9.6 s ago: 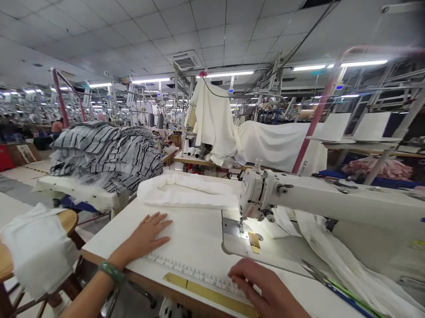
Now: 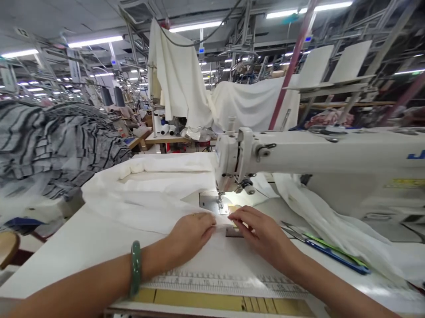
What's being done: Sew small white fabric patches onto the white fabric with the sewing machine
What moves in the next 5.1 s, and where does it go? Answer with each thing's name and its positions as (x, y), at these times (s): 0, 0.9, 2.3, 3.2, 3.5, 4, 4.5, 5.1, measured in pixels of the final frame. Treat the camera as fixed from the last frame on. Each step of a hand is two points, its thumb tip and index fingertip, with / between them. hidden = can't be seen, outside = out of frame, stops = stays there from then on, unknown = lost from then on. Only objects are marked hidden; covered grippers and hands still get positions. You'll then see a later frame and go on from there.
long white fabric strip: (136, 210) (151, 198) (148, 204) (147, 198) (143, 200) stops
left hand: (213, 226)/(216, 228) (214, 204)/(221, 206) (219, 221)/(226, 221) (217, 213)/(226, 214) (218, 214)/(225, 214) (216, 215)/(224, 214) (217, 219)/(225, 220) (217, 222)/(227, 221)
right hand: (238, 220)/(227, 223) (234, 240)/(222, 225) (235, 243)/(226, 230) (237, 238)/(230, 225) (239, 238)/(229, 225) (238, 237)/(229, 226) (239, 236)/(227, 225) (241, 227)/(230, 217)

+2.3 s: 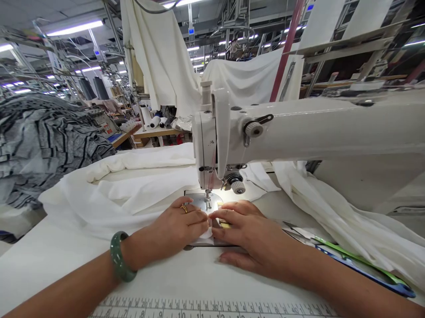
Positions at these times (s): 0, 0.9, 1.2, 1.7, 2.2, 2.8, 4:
long white fabric strip: (100, 216) (100, 208) (94, 210) (91, 213) (88, 212) (92, 211) (95, 203)
left hand: (200, 229)/(209, 228) (199, 218)/(210, 218) (200, 219)/(209, 218) (198, 219)/(208, 218) (198, 225)/(209, 226) (199, 229)/(211, 227) (190, 207)/(206, 214)
right hand: (218, 260)/(209, 239) (222, 251)/(214, 233) (224, 252)/(213, 233) (223, 250)/(213, 235) (225, 249)/(210, 235) (227, 236)/(212, 224) (221, 235)/(208, 219)

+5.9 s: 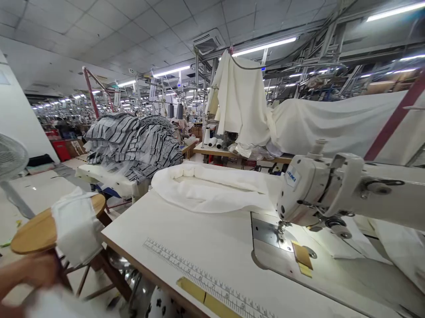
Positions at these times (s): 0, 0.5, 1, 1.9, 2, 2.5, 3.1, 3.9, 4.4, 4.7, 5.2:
long white fabric strip: hidden hidden (170, 184) (204, 191) (206, 201) (208, 195) (219, 196) (217, 197) (214, 195) (211, 193) (211, 195)

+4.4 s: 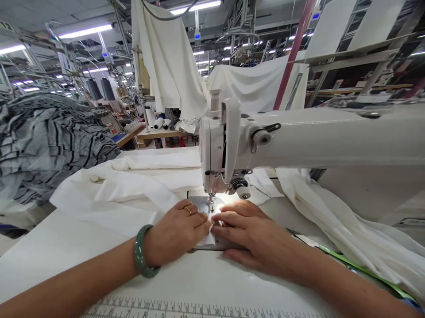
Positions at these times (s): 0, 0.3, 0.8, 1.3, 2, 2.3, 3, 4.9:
long white fabric strip: (123, 196) (122, 194) (121, 196) (120, 200) (119, 197) (121, 192) (111, 198) hidden
left hand: (204, 227)/(212, 222) (202, 227)/(209, 219) (203, 224)/(209, 219) (207, 230)/(213, 229) (204, 231)/(212, 232) (201, 217)/(212, 222) (198, 206)/(210, 207) (46, 249)/(50, 261)
right hand: (222, 252)/(210, 233) (223, 246)/(213, 226) (225, 249)/(214, 232) (228, 239)/(217, 233) (226, 242)/(210, 234) (226, 235)/(214, 224) (226, 233)/(219, 223) unknown

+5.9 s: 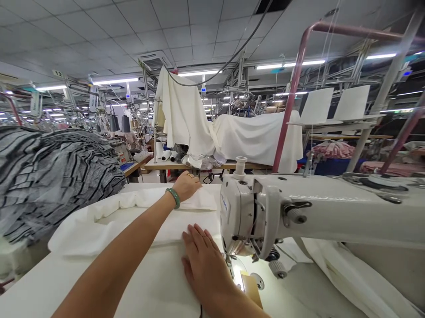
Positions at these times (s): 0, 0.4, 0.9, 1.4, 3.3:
long white fabric strip: (100, 225) (97, 226) (96, 227) (104, 233) (146, 285)
left hand: (202, 187)/(198, 189) (198, 190)/(194, 191) (196, 169)/(193, 171) (192, 229)/(194, 233) (122, 257)/(117, 258)
right hand: (185, 255)/(183, 233) (185, 256)/(183, 234) (186, 256)/(183, 235) (177, 280)/(169, 278) (238, 304)/(241, 308)

